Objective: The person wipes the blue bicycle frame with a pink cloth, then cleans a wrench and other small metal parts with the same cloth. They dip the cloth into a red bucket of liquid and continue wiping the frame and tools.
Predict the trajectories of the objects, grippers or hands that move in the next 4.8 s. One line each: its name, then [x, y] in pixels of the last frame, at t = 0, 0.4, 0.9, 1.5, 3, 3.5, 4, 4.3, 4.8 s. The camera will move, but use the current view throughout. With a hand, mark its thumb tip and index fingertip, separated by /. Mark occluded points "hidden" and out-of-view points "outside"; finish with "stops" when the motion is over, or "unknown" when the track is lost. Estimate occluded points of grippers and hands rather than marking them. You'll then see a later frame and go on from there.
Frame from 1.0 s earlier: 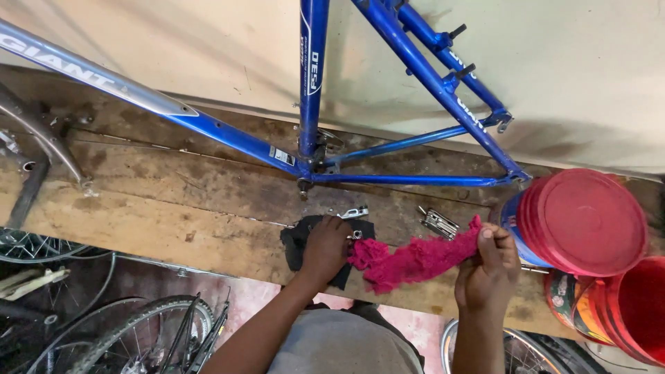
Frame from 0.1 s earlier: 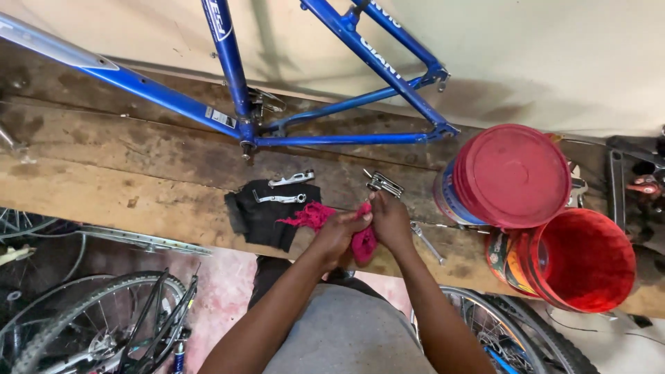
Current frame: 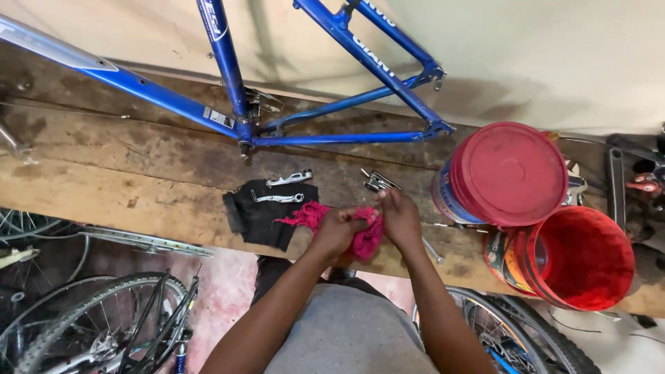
round red bucket lid: [512, 173] [513, 173] [517, 166] outside [592, 258] stops
red grease bucket with blue label: [480, 186] [480, 186] [488, 178] [498, 176] [498, 176] [482, 193] stops
left hand: [375, 222]/[376, 217] [384, 218]/[373, 186] [460, 229]/[475, 194] [459, 219]/[467, 198] [469, 190]/[456, 183] [437, 214]/[428, 199] [431, 219]/[421, 202] stops
right hand: [384, 191]/[377, 198] [460, 204]/[476, 203] [482, 195]/[488, 191] outside [618, 323]/[603, 325] [639, 340]/[605, 326] [507, 259]/[501, 227] [484, 204]/[451, 185] [483, 205]/[427, 191]

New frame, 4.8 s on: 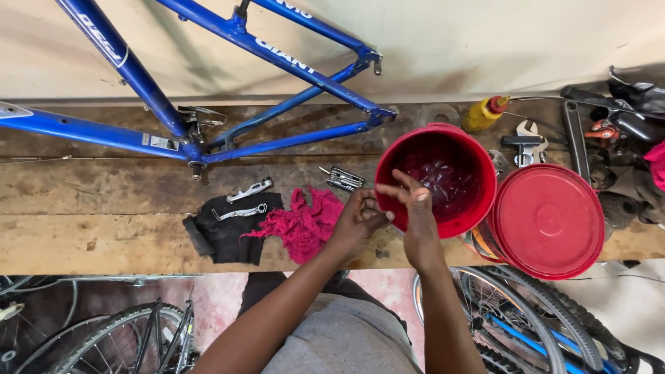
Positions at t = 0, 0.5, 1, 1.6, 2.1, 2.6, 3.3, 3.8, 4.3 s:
red grease bucket with blue label: [434, 181] [437, 180] [434, 179] [437, 181] [428, 176] [433, 175] [443, 152] [443, 145] [443, 145]
left hand: [390, 214]/[378, 195] [395, 214]/[381, 194] [392, 210]/[379, 193] [393, 212]/[381, 193] [389, 212]/[376, 196] [392, 213]/[379, 194] [415, 184]/[396, 171] [340, 172]/[332, 175] [165, 7]/outside
right hand: [428, 192]/[378, 185] [420, 183]/[381, 183] [432, 175]/[397, 180] [429, 169]/[403, 182] [407, 167]/[382, 204] [400, 156]/[376, 192] [454, 159]/[373, 178] [354, 95]/[296, 95] outside

